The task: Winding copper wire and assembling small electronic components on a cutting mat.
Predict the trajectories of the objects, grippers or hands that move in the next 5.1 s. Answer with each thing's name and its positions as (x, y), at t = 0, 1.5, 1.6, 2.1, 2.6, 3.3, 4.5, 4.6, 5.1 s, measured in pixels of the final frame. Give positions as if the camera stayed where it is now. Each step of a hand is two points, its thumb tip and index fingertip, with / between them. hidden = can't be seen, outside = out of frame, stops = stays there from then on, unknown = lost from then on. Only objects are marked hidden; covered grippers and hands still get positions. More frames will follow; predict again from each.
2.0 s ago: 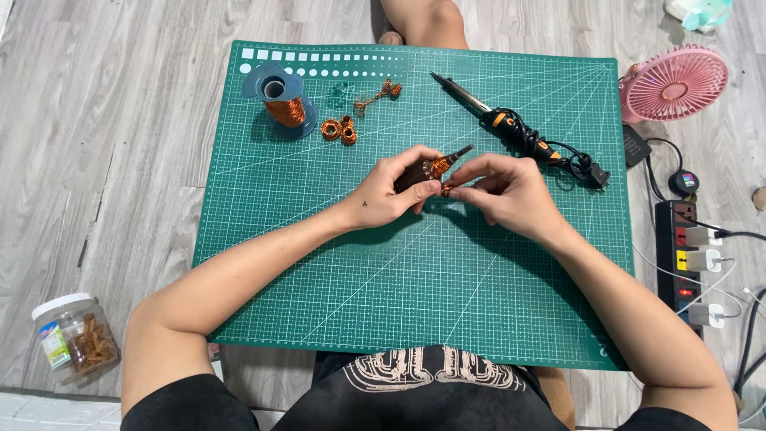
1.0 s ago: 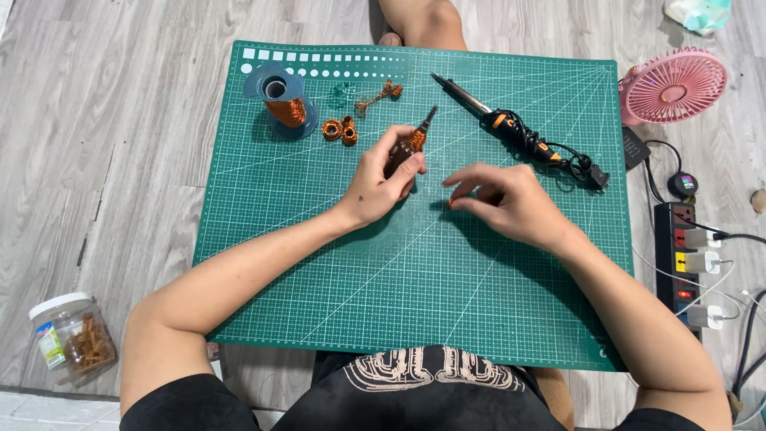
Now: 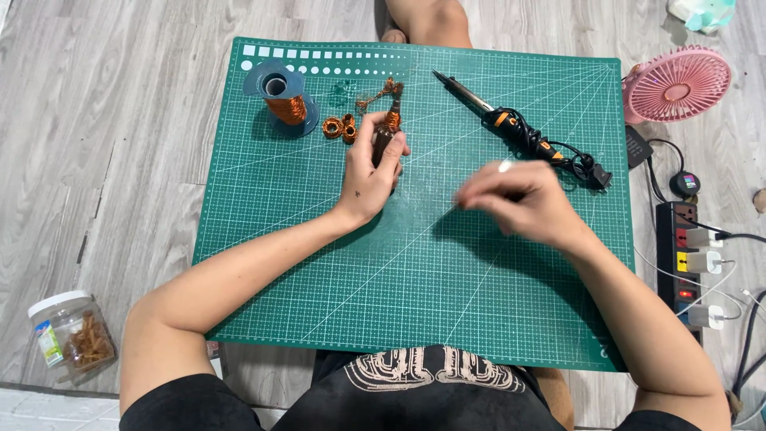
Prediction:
brown-handled screwdriver wound with copper wire: (389, 129) (356, 118) (355, 119) (353, 117) (245, 70) (226, 53) (297, 71) (359, 110) (418, 164)
small copper-wound toroid coil: (458, 199) (476, 244) (485, 260) (625, 104) (479, 196) hidden (483, 177) (480, 178) (468, 169)
left hand: (402, 137)/(401, 124) (368, 121)/(366, 113) (369, 121)/(367, 113) (366, 119)/(364, 112) (260, 74)/(261, 62) (238, 50)/(240, 38) (310, 75)/(308, 70) (376, 118)/(368, 105) (431, 182)/(427, 158)
right hand: (471, 201)/(464, 200) (481, 250)/(475, 244) (492, 264)/(478, 254) (635, 105)/(628, 100) (483, 195)/(476, 172) (526, 145)/(522, 128) (483, 187)/(474, 172) (484, 187)/(471, 170) (517, 166)/(503, 167)

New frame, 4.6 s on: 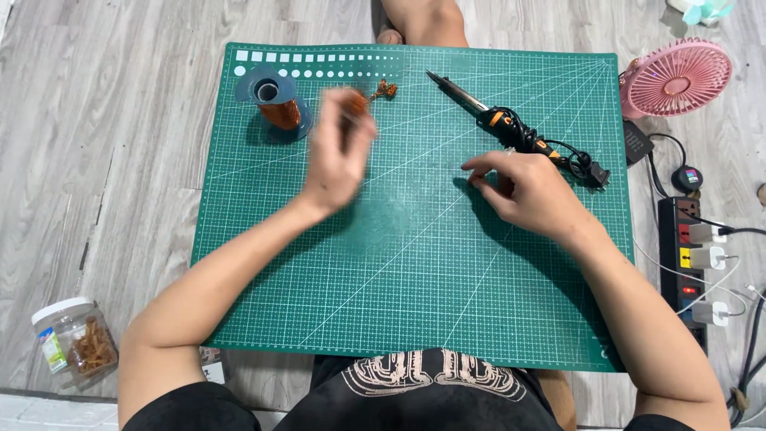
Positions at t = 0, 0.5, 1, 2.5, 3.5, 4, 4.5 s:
brown-handled screwdriver wound with copper wire: (352, 111) (414, 164) (425, 181) (436, 203) (438, 206) (437, 203) (430, 189)
left hand: (370, 119)/(361, 106) (428, 182)/(423, 157) (434, 198)/(431, 170) (430, 214)/(444, 184) (436, 219)/(453, 180) (431, 213)/(443, 180) (435, 205)/(442, 179)
right hand: (481, 186)/(468, 168) (514, 164)/(500, 166) (464, 193)/(464, 176) (466, 191)/(456, 185) (473, 181)/(466, 169) (467, 189)/(460, 182) (455, 205)/(450, 196)

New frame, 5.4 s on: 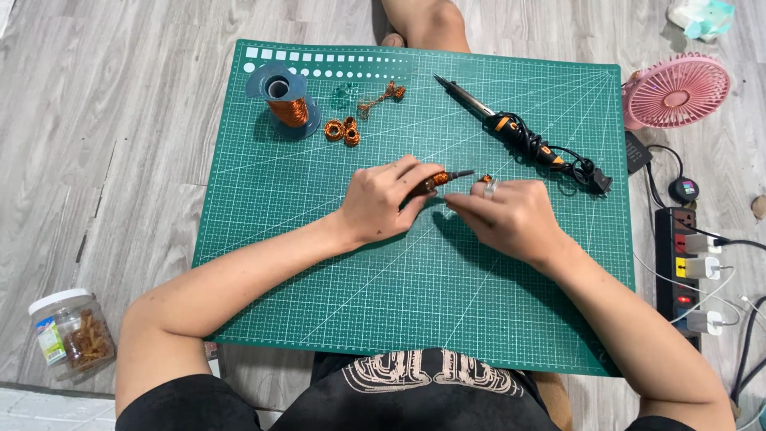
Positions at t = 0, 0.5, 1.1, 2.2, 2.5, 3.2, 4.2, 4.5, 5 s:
brown-handled screwdriver wound with copper wire: (431, 183) (442, 211) (439, 204) (440, 215) (427, 178) (433, 191) (433, 189) (440, 213) (431, 194)
left hand: (433, 196)/(441, 169) (440, 220)/(458, 198) (437, 215)/(449, 188) (438, 223)/(457, 197) (432, 195)/(436, 167) (436, 207)/(445, 182) (431, 200)/(440, 173) (430, 225)/(449, 194) (439, 212)/(444, 185)
right hand: (459, 209)/(452, 201) (466, 186)/(463, 177) (466, 192)/(464, 185) (470, 185)/(467, 174) (456, 210)/(450, 199) (463, 205)/(457, 197) (457, 214)/(453, 207) (465, 188)/(467, 184) (466, 199)/(454, 177)

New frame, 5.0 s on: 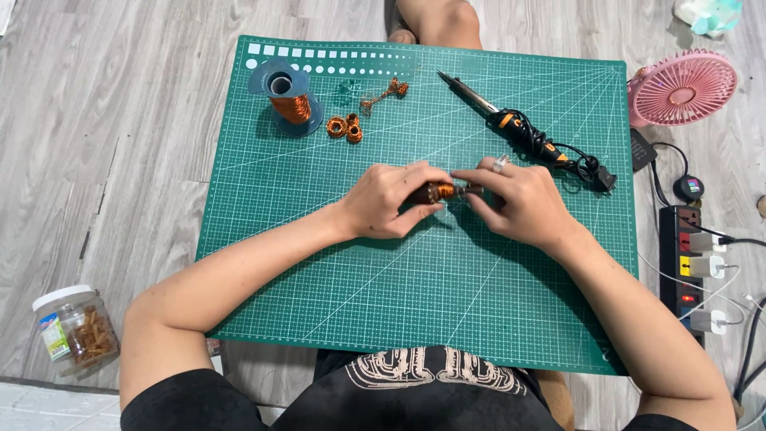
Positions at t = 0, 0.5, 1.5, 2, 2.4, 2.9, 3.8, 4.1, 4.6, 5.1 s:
brown-handled screwdriver wound with copper wire: (433, 192) (426, 168) (431, 179) (431, 173) (427, 164) (408, 141) (391, 134) (378, 127) (382, 128) (418, 153)
small copper-wound toroid coil: (477, 176) (469, 175) (450, 190) (444, 189) hidden hidden hidden hidden hidden (486, 209)
left hand: (441, 209)/(447, 182) (434, 186)/(437, 162) (436, 197)/(450, 179) (437, 188)/(448, 175) (434, 179)/(444, 162) (420, 154)/(421, 134) (407, 141)/(403, 125) (395, 131)/(389, 118) (397, 131)/(393, 119) (427, 163)/(424, 141)
right hand: (469, 197)/(457, 174) (472, 186)/(467, 167) (464, 197)/(478, 182) (462, 209)/(443, 197) (465, 206)/(455, 197) (479, 186)/(471, 163) (478, 181)/(469, 182) (476, 196)/(464, 181) (479, 208)/(467, 206) (524, 189)/(522, 188)

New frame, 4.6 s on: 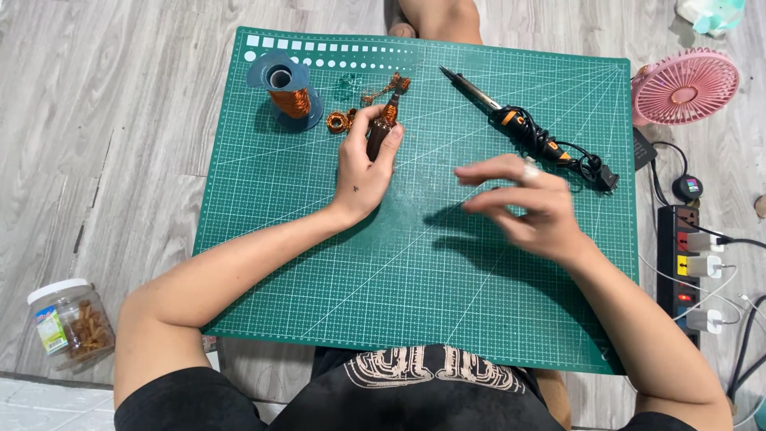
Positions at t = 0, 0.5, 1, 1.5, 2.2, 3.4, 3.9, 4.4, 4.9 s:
brown-handled screwdriver wound with copper wire: (384, 125) (421, 151) (443, 203) (433, 177) (441, 205) (434, 178) (443, 196) (446, 226) (429, 158)
left hand: (400, 128)/(396, 115) (430, 161)/(426, 139) (441, 213)/(452, 188) (441, 191)/(445, 163) (434, 215)/(439, 193) (434, 188)/(443, 162) (437, 208)/(451, 184) (440, 231)/(463, 214) (439, 175)/(440, 146)
right hand: (482, 207)/(470, 205) (528, 189)/(526, 189) (534, 154)/(537, 154) (492, 160)/(488, 158) (478, 194)/(464, 197) (473, 212)/(458, 209) (488, 188)/(478, 188) (491, 161)/(479, 152) (467, 213)/(464, 198)

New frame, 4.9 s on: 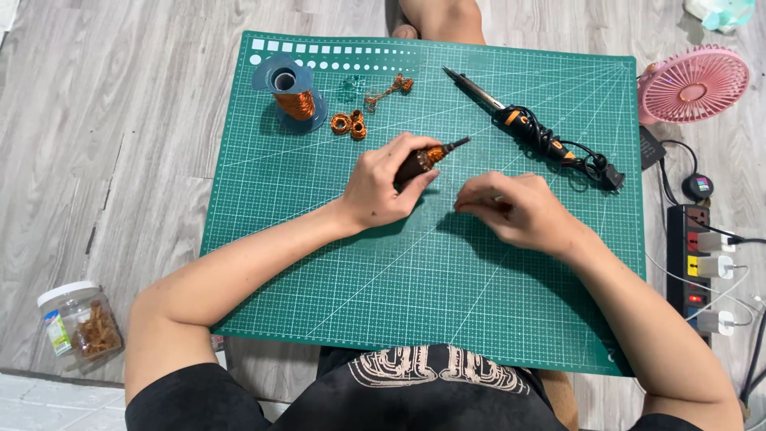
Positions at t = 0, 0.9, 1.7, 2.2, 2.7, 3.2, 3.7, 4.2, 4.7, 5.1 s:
brown-handled screwdriver wound with copper wire: (426, 158) (450, 218) (431, 195) (434, 182) (435, 176) (436, 191) (442, 214) (430, 176) (433, 171) (439, 187)
small copper-wound toroid coil: (497, 196) (497, 196) (497, 196) (497, 196) (497, 196) (497, 196) (497, 196) (447, 202) hidden hidden
left hand: (437, 175)/(437, 145) (441, 226)/(463, 209) (435, 217)/(448, 188) (439, 200)/(449, 172) (441, 194)/(446, 169) (443, 205)/(449, 180) (438, 227)/(459, 201) (438, 194)/(446, 169) (440, 188)/(446, 165) (444, 202)/(452, 176)
right hand: (466, 212)/(462, 197) (472, 198)/(459, 190) (467, 209)/(469, 196) (460, 219)/(450, 209) (470, 214)/(452, 200) (475, 203)/(459, 185) (464, 199)/(468, 183) (457, 201)/(486, 198) (456, 201)/(451, 193) (473, 208)/(454, 193)

